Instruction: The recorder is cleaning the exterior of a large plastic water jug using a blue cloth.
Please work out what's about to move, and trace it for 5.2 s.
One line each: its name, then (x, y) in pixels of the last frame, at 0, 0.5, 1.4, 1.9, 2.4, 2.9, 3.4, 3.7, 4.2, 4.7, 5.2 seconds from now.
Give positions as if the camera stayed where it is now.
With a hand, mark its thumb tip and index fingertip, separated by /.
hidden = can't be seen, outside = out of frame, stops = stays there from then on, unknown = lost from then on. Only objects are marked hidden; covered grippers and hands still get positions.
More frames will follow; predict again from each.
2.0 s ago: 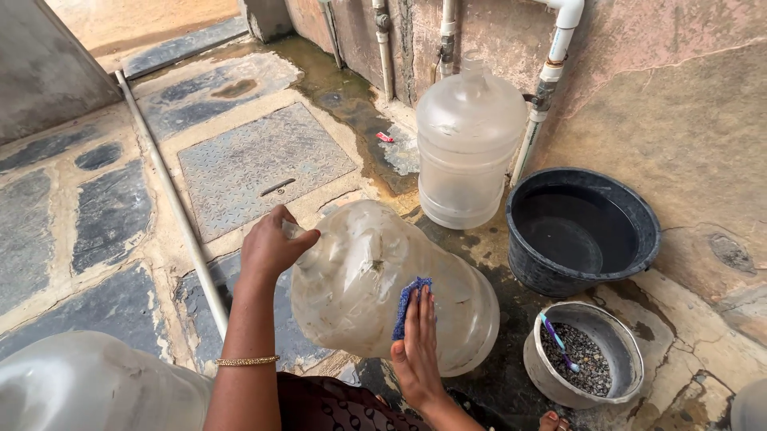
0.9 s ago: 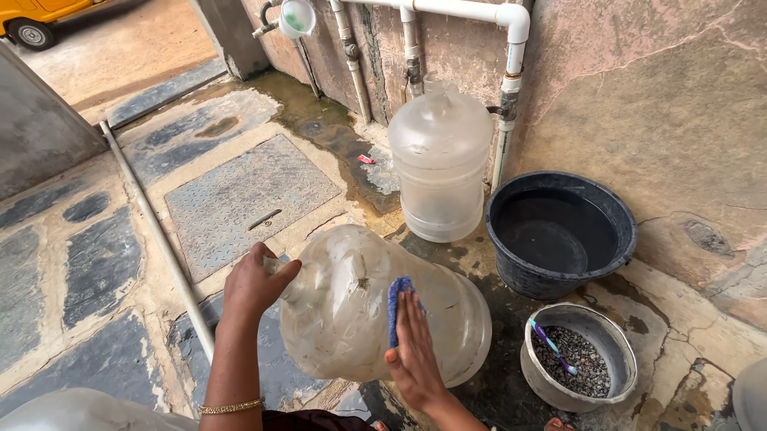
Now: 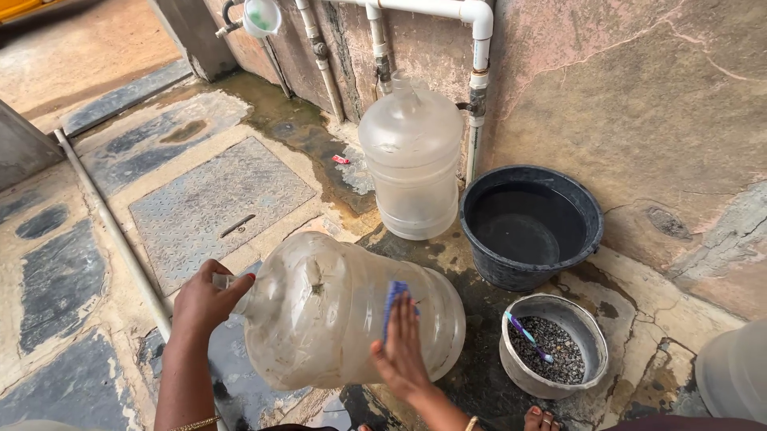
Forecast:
blue scrubbing cloth: (397, 306) (457, 327) (456, 307) (449, 305) (449, 304) (451, 303) (401, 305) (465, 314) (474, 339) (473, 346) (434, 301)
right hand: (377, 343)/(402, 296) (441, 336)/(465, 322) (447, 317)/(446, 305) (444, 316)/(447, 314) (442, 311)/(446, 309) (447, 311)/(450, 310) (387, 322)/(406, 293) (462, 321)/(466, 314) (475, 336)/(476, 329) (473, 346)/(469, 338) (436, 309)/(434, 299)

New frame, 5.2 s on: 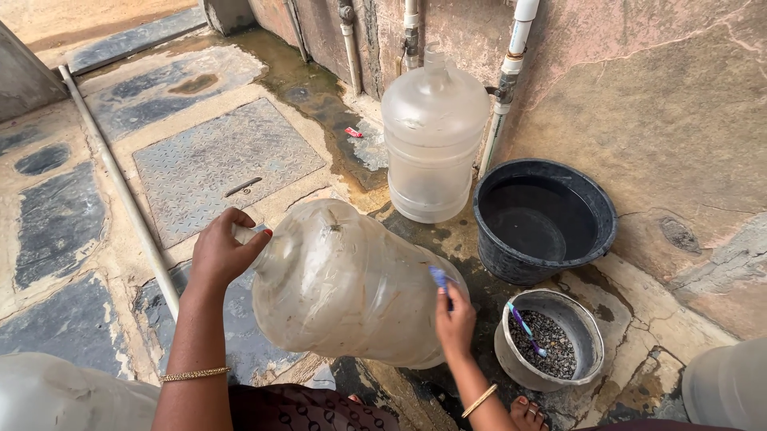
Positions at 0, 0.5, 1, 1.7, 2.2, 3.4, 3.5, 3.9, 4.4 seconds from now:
large scuffed clear plastic water jug: (354, 286) (360, 285) (365, 289) (368, 293) (364, 296) (365, 300) (369, 302) (365, 294) (363, 284)
blue scrubbing cloth: (440, 283) (446, 293) (423, 285) (368, 339) (322, 339) (370, 220) (368, 230) (391, 254) (417, 296)
left hand: (269, 237)/(247, 227) (282, 237)/(261, 229) (292, 235)/(273, 225) (297, 233)/(282, 223) (304, 232)/(286, 224) (330, 230)/(314, 223) (328, 229)/(311, 220) (312, 230)/(299, 226) (302, 226)/(287, 221)
right hand: (441, 290)/(440, 281) (428, 309)/(447, 287) (410, 317)/(424, 280) (346, 387)/(370, 336) (309, 389)/(311, 341) (357, 241)/(361, 211) (334, 267)/(355, 224) (359, 312)/(372, 258) (381, 342)/(411, 292)

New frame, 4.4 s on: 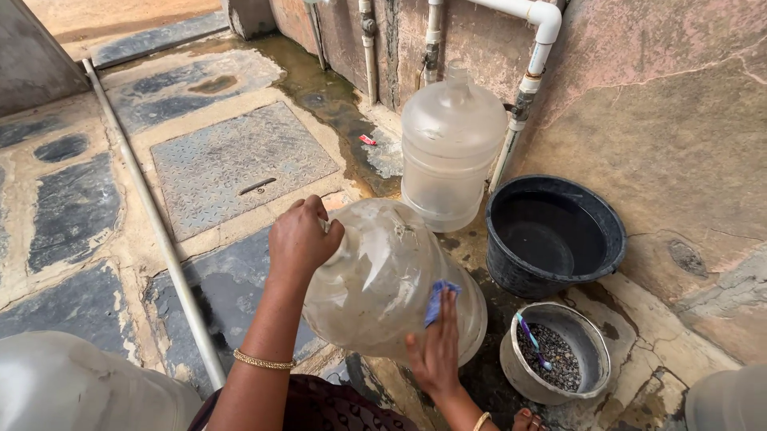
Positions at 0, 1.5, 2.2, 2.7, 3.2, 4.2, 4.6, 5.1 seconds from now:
large scuffed clear plastic water jug: (389, 285) (385, 290) (384, 293) (385, 302) stops
blue scrubbing cloth: (439, 300) (482, 318) (469, 306) (486, 358) (450, 284) (471, 306) (485, 315) (463, 290)
left hand: (334, 225)/(320, 220) (307, 232)/(296, 229) (310, 231)/(299, 226) (315, 235)/(304, 227) (310, 241)/(287, 236) (300, 236)/(278, 233) (296, 234)/(277, 232) (291, 240)/(275, 237)
right hand: (402, 343)/(433, 296) (466, 323)/(486, 317) (467, 314)/(477, 304) (492, 331)/(472, 342) (453, 294)/(446, 289) (463, 314)/(475, 302) (469, 317)/(489, 308) (478, 277)/(469, 265)

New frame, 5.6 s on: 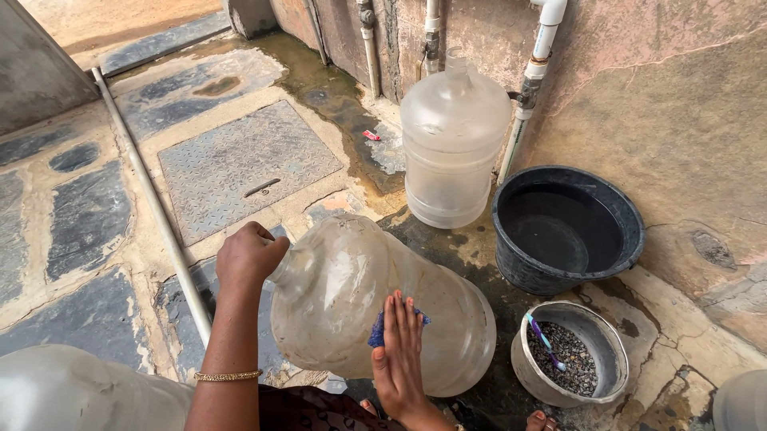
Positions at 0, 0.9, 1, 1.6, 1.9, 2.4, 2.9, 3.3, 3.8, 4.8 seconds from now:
large scuffed clear plastic water jug: (375, 306) (381, 308) (380, 303) (375, 301) (378, 294) (376, 307) (379, 294) (375, 288) (370, 298) (369, 295)
blue scrubbing cloth: (393, 323) (478, 309) (435, 305) (480, 313) (420, 321) (492, 311) (413, 309) (428, 304) (428, 282) (466, 312)
left hand: (281, 247)/(268, 244) (293, 246)/(283, 238) (292, 246)/(282, 238) (285, 248)/(274, 242) (283, 247)/(272, 241) (284, 249)/(275, 243) (278, 243)/(273, 240) (279, 242)/(271, 242) (283, 246)/(275, 245) (278, 244)/(268, 246)
right hand: (386, 342)/(397, 298) (472, 314)/(481, 296) (428, 322)/(444, 288) (473, 317)/(490, 307) (402, 347)/(431, 303) (500, 296)/(497, 299) (397, 344)/(412, 299) (408, 330)/(437, 297) (426, 300)/(436, 271) (441, 319)/(480, 305)

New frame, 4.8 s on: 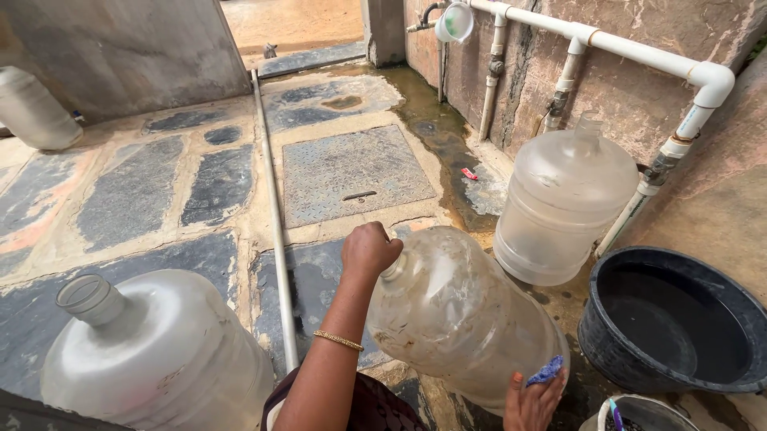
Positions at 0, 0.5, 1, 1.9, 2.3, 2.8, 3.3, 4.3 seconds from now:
blue scrubbing cloth: (545, 371) (537, 351) (528, 332) (530, 350) (500, 341) (534, 350) (546, 365) (513, 327)
left hand: (393, 244)/(382, 242) (393, 250)/(373, 247) (394, 248)/(375, 240) (397, 244)/(383, 238) (406, 243)/(389, 236) (408, 244)/(391, 235) (409, 248)/(387, 236) (425, 246)/(412, 236)
right hand: (518, 369)/(562, 370) (559, 365)/(572, 372) (522, 342)/(511, 347) (504, 360)/(543, 343) (478, 366)/(510, 336) (515, 360)/(543, 341) (514, 379)/(533, 361) (492, 365)/(519, 321)

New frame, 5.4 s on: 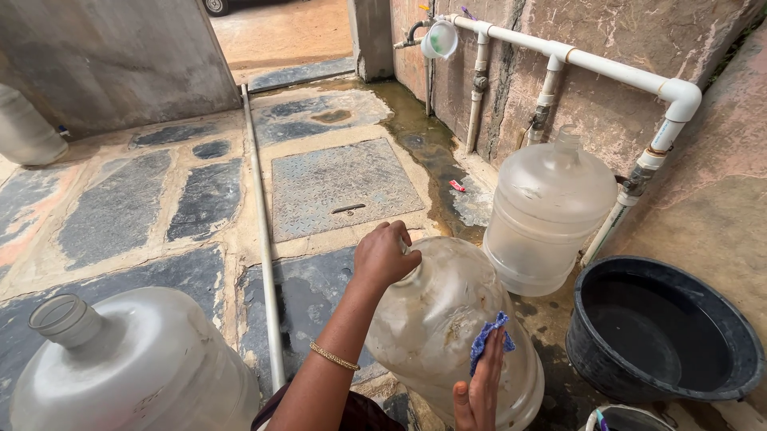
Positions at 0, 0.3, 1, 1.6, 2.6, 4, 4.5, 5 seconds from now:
blue scrubbing cloth: (490, 340) (535, 370) (517, 343) (511, 337) hidden (530, 373) (531, 367) (531, 351)
left hand: (413, 257)/(403, 246) (415, 258)/(406, 246) (422, 257)/(412, 245) (420, 257)/(410, 244) (399, 256)/(388, 245) (401, 249)/(388, 242) (410, 248)/(397, 240) (416, 257)/(403, 243)
right hand: (468, 371)/(501, 331) (507, 392)/(526, 372) (499, 366)/(522, 338) (475, 383)/(505, 344) unknown

